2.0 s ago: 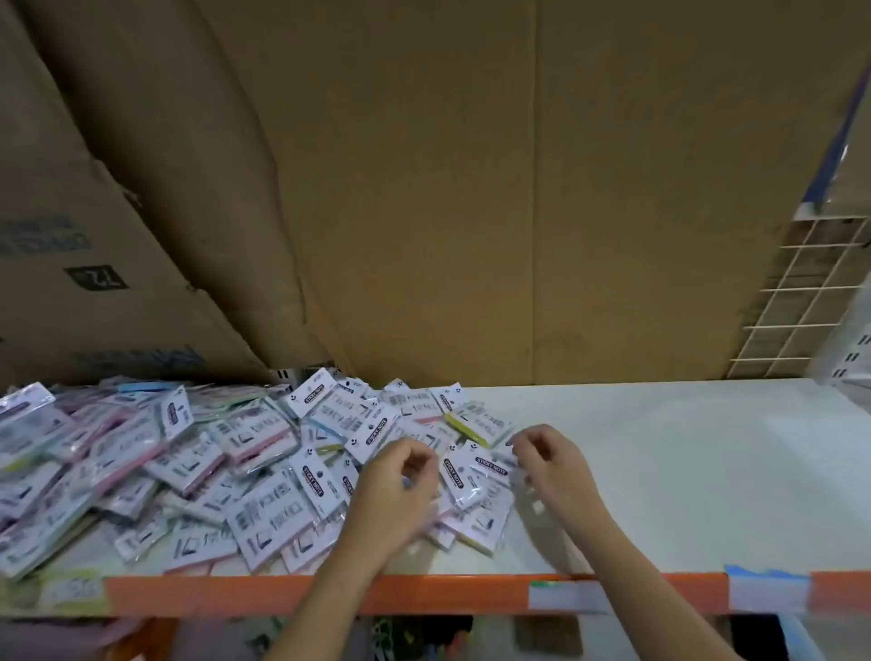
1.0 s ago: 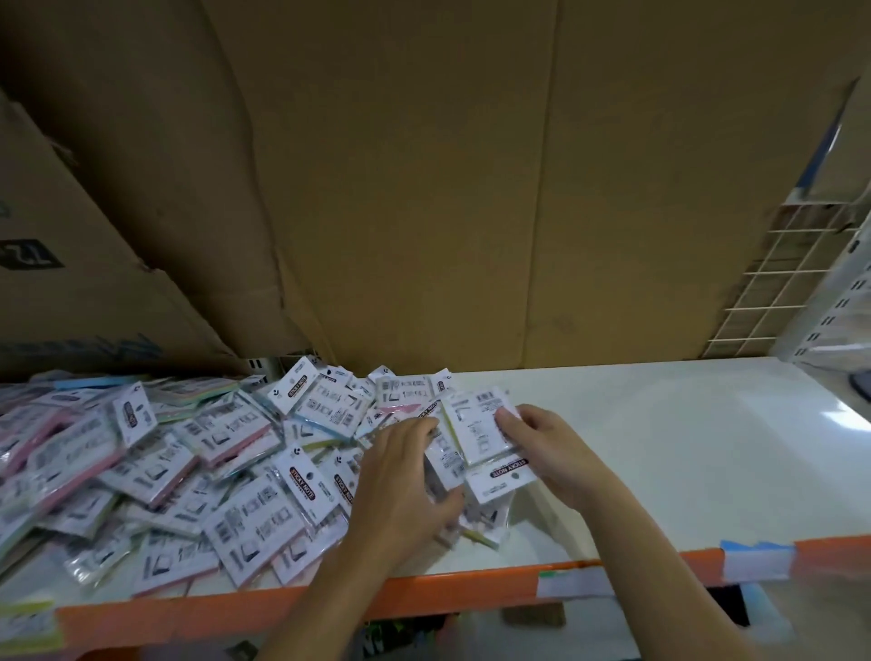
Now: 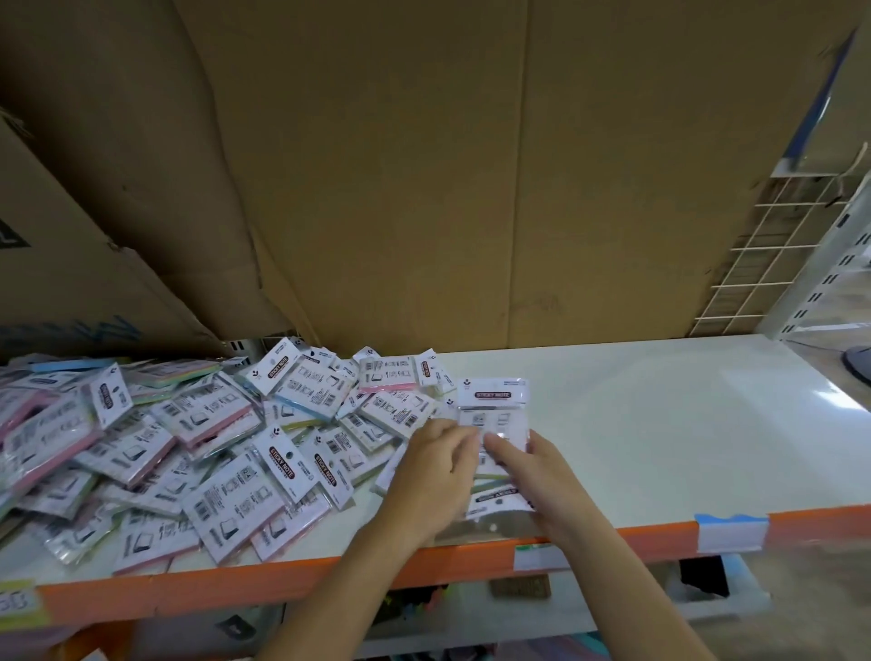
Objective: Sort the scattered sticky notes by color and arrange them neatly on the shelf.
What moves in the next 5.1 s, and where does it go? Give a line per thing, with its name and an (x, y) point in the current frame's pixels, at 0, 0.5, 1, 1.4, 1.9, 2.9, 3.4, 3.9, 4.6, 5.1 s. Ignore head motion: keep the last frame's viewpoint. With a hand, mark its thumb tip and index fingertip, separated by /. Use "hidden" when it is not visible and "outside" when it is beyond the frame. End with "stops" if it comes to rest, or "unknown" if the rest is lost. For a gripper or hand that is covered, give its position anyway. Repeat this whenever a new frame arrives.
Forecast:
green-yellow-pink-blue striped sticky note pack: (495, 429) (583, 431) (534, 416) (536, 414) (550, 427) (672, 450) (620, 394) (640, 354) (844, 348) (806, 312)
pink-yellow-green-blue striped sticky note pack: hidden hidden hidden hidden hidden hidden hidden (559, 412) (681, 393) (741, 386)
bunch of rainbow striped sticky note packs: hidden hidden hidden hidden hidden hidden hidden (528, 406) (639, 387) (692, 377)
left hand: (474, 432)/(478, 429) (489, 467)/(451, 431) (446, 399)/(463, 411) (420, 416)/(393, 406) (462, 489)/(430, 455) (561, 483)/(533, 447) (583, 423)/(540, 402) (588, 431)/(578, 413) (699, 418)/(696, 405) (748, 405)/(743, 389)
right hand: (487, 430)/(476, 433) (558, 444)/(548, 435) (509, 422)/(495, 415) (518, 421)/(504, 419) (539, 430)/(525, 426) (577, 413)/(531, 435) (573, 414)/(548, 404) (604, 413)/(602, 409) (719, 397)/(738, 402) (742, 336)/(742, 326)

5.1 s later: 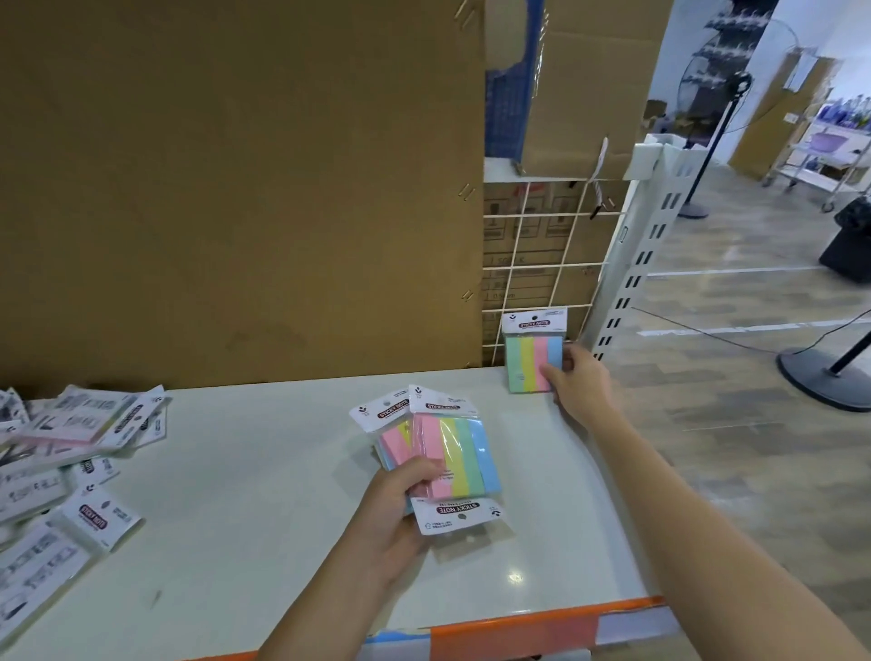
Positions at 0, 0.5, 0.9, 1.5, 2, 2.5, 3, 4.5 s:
green-yellow-pink-blue striped sticky note pack: (533, 354) (536, 352) (533, 354) (506, 361) (506, 361) (506, 361) hidden hidden
pink-yellow-green-blue striped sticky note pack: (455, 447) (453, 451) (453, 452) (497, 444) (443, 429) (528, 363) (536, 357) (535, 357)
bunch of rainbow striped sticky note packs: (395, 436) (394, 440) (392, 444) (396, 453) (350, 442) (361, 450) (391, 449) (436, 470)
left hand: (451, 475)/(461, 450) (457, 482)/(459, 453) (456, 488)/(462, 457) (455, 477)/(458, 449) (400, 460)/(405, 431) (400, 477)/(398, 453) (434, 478)/(435, 453) (405, 461)/(421, 446)
right hand: (544, 366)/(551, 353) (544, 358)/(554, 352) (547, 371)/(555, 373) (510, 439)/(508, 429) (450, 421)/(451, 422) (540, 368)/(544, 361) (549, 360)/(569, 353) (456, 479)/(455, 476)

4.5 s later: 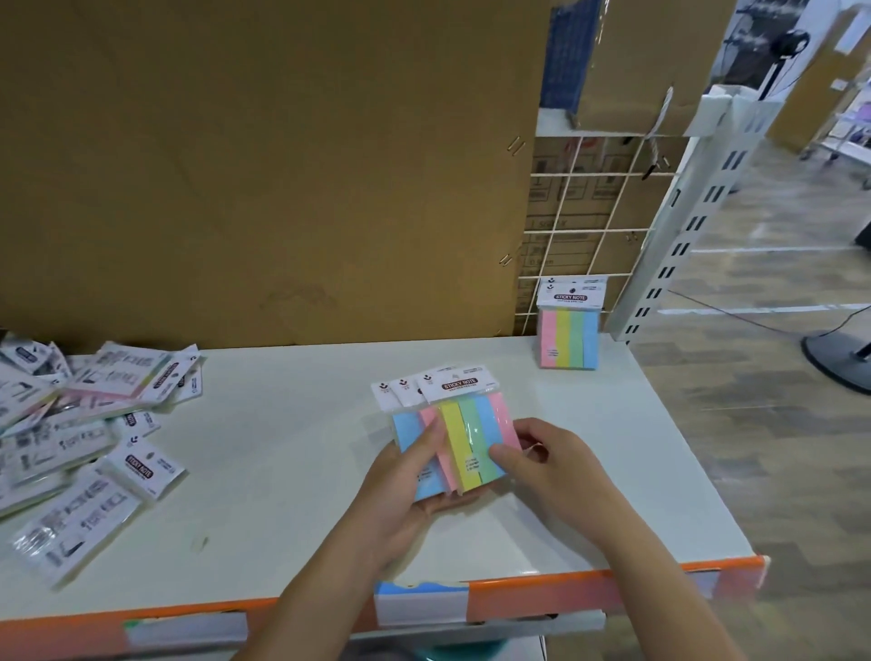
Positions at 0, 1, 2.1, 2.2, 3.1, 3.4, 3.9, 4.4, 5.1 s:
bunch of rainbow striped sticky note packs: (474, 433) (474, 331) stops
blue sticky note pack: (415, 447) (416, 430) (356, 332) stops
green sticky note packs: hidden hidden hidden hidden (83, 499) (94, 444) (169, 417) (164, 399) (162, 422)
left hand: (445, 423)/(456, 410) (418, 432)/(432, 413) (272, 445)/(287, 454) (274, 447)/(288, 456) (131, 513)/(115, 447) (142, 452)/(123, 412) (136, 412)/(127, 375) (173, 405)/(169, 399) (117, 443)/(98, 403)
right hand: (492, 443)/(491, 440) (492, 341)/(496, 344) (380, 348)/(386, 339) (379, 341)/(390, 334) (178, 464)/(164, 481) (143, 424)/(165, 429) (220, 407)/(210, 423) (204, 369)/(172, 402) (204, 400)/(206, 395)

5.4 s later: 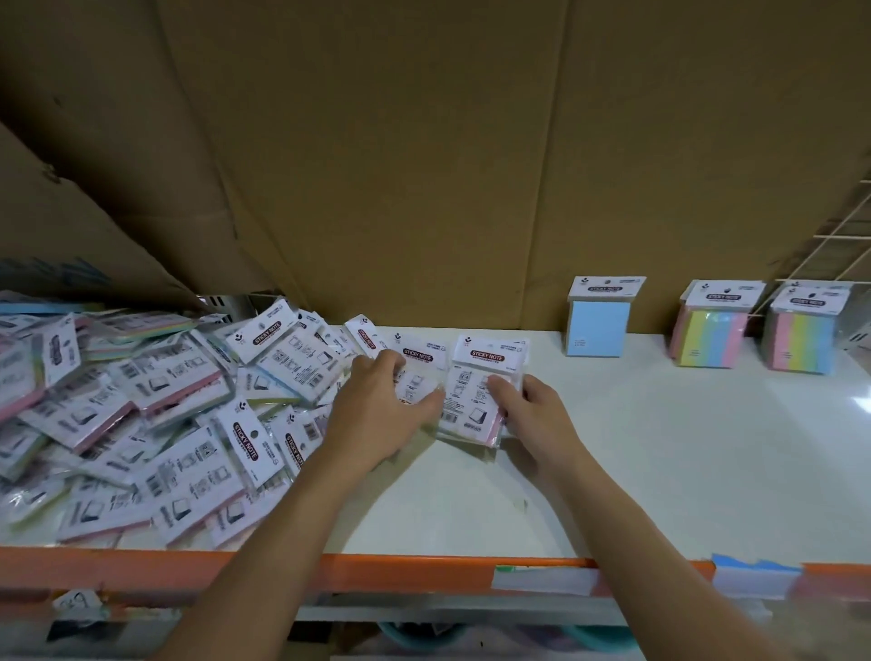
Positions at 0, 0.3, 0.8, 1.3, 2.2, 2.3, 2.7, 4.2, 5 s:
green sticky note packs: (479, 395) (492, 396) (517, 431) (570, 446) (486, 321) stops
pink-yellow-green-blue striped sticky note pack: hidden hidden (465, 422) (499, 439) (448, 426) (453, 427) (502, 424) (716, 334) (716, 334)
yellow sticky note pack: hidden hidden (463, 445) (501, 463) (422, 466) (422, 467) (456, 450) (625, 436) (414, 336)
left hand: (444, 386)/(406, 360) (492, 398)/(461, 377) (516, 454)/(515, 415) (563, 449)/(547, 421) (440, 433)/(455, 415) (441, 435)/(454, 419) (487, 428)/(484, 408) (606, 435)/(607, 395) (339, 382)/(309, 339)
right hand: (494, 381)/(484, 381) (500, 380)/(483, 382) (523, 424)/(522, 421) (578, 436)/(566, 438) (497, 321)/(512, 317) (504, 320)/(519, 323) (507, 433)/(512, 435) (638, 433)/(643, 425) (431, 340)/(441, 344)

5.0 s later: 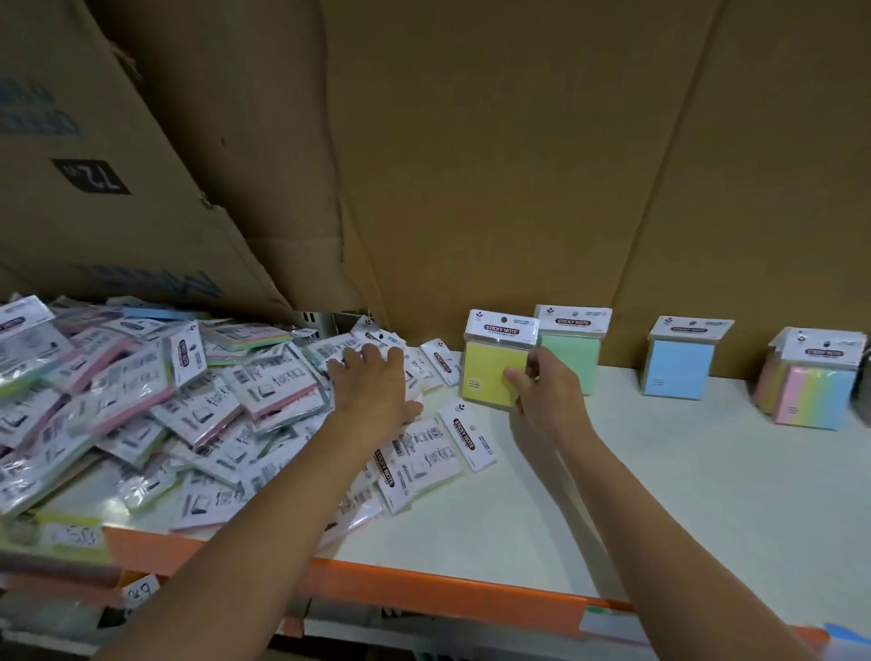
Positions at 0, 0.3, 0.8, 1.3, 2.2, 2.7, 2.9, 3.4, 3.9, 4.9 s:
yellow sticky note pack: (495, 364) (493, 353) (484, 344) (475, 341) (469, 334) stops
left hand: (418, 403)/(391, 359) (443, 388)/(420, 352) (403, 372)/(415, 369) (398, 366)/(409, 353) (401, 340)/(388, 330) (352, 326)/(349, 304) (383, 346)/(381, 319) (541, 468)/(521, 422) (484, 496)/(456, 419) (604, 502)/(578, 416)
right hand: (511, 369)/(520, 373) (510, 357)/(519, 360) (501, 347)/(510, 350) (493, 342)/(504, 347) (415, 328)/(401, 360) (405, 359)/(415, 358) (441, 360)/(439, 358) (545, 412)/(512, 427) (576, 444)/(576, 426) (591, 449)/(572, 427)

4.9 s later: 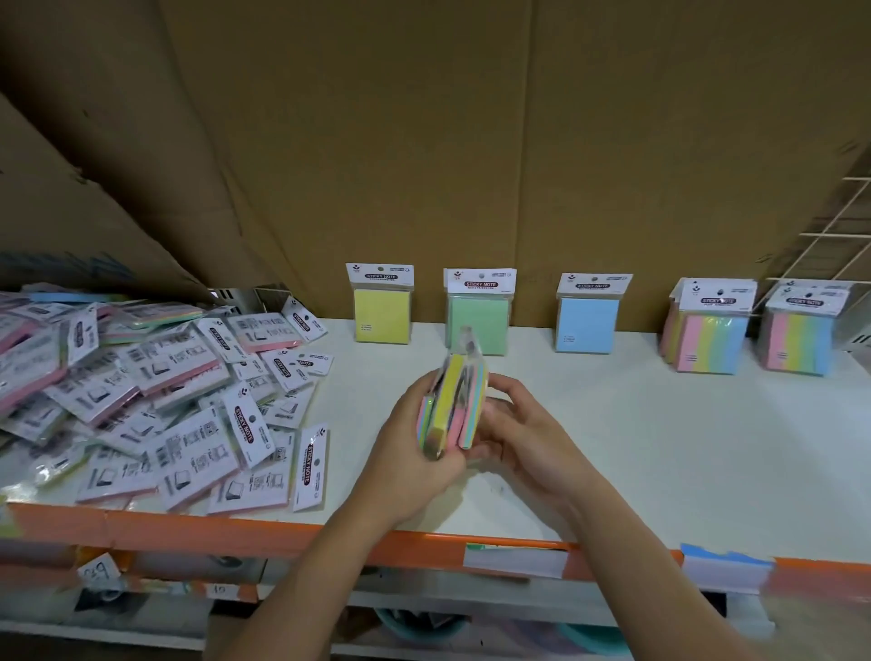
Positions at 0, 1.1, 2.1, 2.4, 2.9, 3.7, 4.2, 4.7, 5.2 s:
pale yellow sticky note pack: (474, 398) (452, 372) (380, 313) stops
pastel striped sticky note packs: (459, 403) (358, 428) (276, 385) (507, 398) outside outside outside outside outside
yellow-pink-green-blue striped sticky note pack: (445, 402) (363, 434) (356, 425) (473, 437) (617, 434) (749, 444) (766, 451) (797, 440) (819, 362)
green sticky note pack: (429, 413) (380, 489) (360, 479) (456, 484) (639, 522) (756, 504) (767, 510) (786, 482) (767, 463)
left hand: (475, 446)/(458, 369) (387, 452)/(394, 421) (381, 449)/(390, 415) (466, 449)/(482, 413) (658, 457)/(644, 430) (758, 456)/(738, 433) (771, 463)/(754, 435) (851, 470)/(785, 427) (774, 471)/(765, 429)
right hand: (477, 401)/(466, 383) (466, 378)/(470, 381) (427, 398)/(425, 421) (535, 419)/(541, 414) (688, 476)/(684, 462) (838, 377)/(842, 357) (817, 353)/(842, 340) (814, 443)/(813, 442) (815, 390)/(860, 361)

